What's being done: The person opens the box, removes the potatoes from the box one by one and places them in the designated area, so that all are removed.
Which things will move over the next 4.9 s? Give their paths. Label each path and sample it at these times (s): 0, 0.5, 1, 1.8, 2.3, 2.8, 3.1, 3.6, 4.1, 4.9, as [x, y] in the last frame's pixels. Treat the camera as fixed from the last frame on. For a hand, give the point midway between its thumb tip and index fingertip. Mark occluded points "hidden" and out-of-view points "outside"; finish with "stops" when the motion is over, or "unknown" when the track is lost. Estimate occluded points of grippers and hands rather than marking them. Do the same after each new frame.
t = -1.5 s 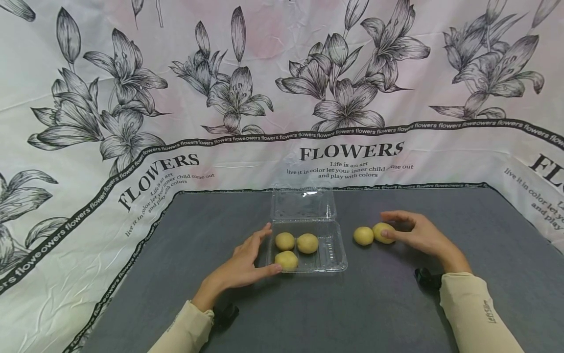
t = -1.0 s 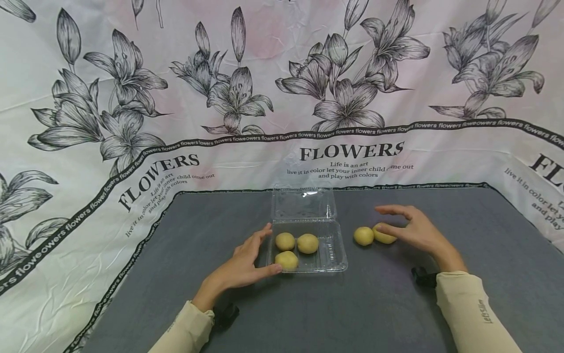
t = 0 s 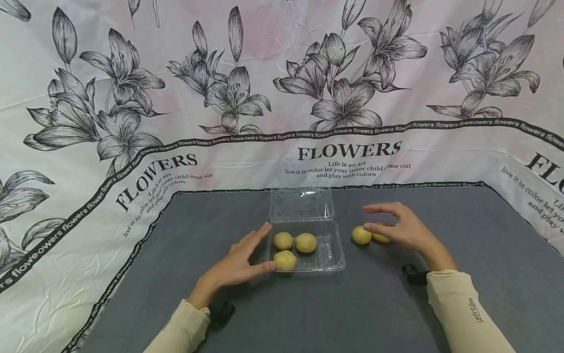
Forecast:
right hand: [367, 217] [363, 217] [353, 218] [334, 229] [325, 232] [316, 236] [313, 237] [309, 236] [306, 240] [303, 248]

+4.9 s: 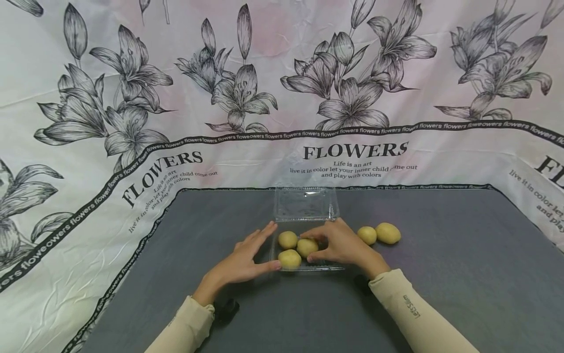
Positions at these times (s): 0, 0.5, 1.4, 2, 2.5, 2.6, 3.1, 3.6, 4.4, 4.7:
yellow potato: [308, 247] [307, 247] [311, 243] [321, 237] [336, 233] [341, 232] [363, 227] [371, 228] [393, 220] [398, 219]
right hand: [308, 247] [308, 247] [312, 242] [323, 238] [337, 233] [342, 232] [363, 226] [372, 226] [392, 218] [398, 217]

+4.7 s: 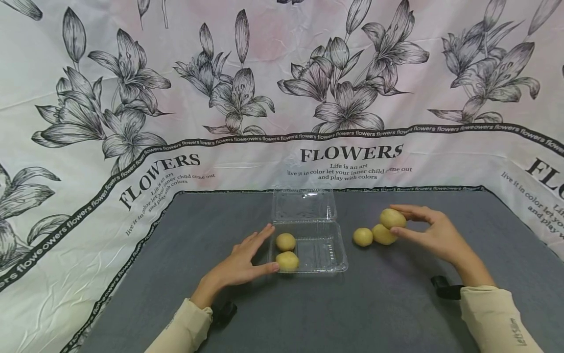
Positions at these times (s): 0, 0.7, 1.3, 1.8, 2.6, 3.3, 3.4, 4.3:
yellow potato: [393, 220] [404, 220] [411, 226] [412, 233] [409, 240] stops
right hand: [393, 218] [405, 218] [410, 223] [411, 229] [408, 236] [407, 236] [407, 235] [405, 229]

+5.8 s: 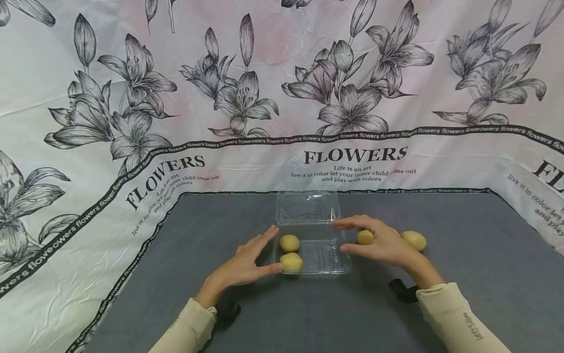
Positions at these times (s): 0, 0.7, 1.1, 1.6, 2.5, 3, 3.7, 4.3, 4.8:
right hand: [340, 236] [321, 244] [315, 247] [308, 250] [297, 255] [294, 259] stops

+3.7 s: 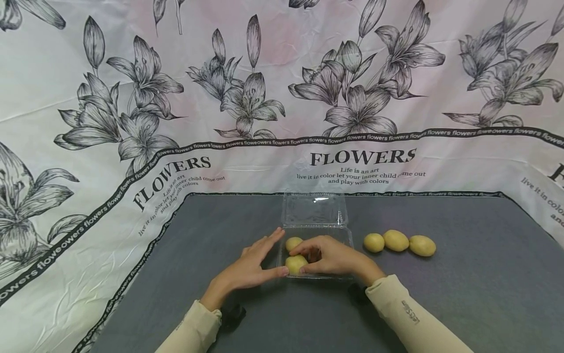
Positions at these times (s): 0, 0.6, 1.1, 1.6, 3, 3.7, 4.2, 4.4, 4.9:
yellow potato: [297, 265] [295, 265] [296, 265] [300, 262] [320, 251] [336, 245] [355, 245] [363, 246] [378, 251]
right hand: [300, 262] [297, 262] [297, 263] [301, 260] [323, 248] [339, 243] [358, 242] [365, 242] [380, 246]

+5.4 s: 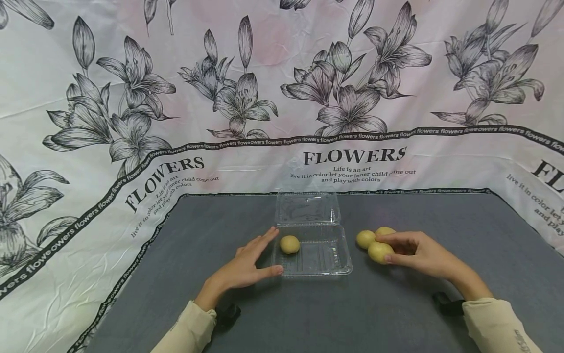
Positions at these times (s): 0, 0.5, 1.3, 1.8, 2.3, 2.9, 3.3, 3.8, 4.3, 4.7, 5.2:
right hand: [382, 248] [387, 250] [386, 250] [387, 251] [392, 247] [383, 235] [365, 233] [338, 235] [322, 241] [313, 243] [304, 243]

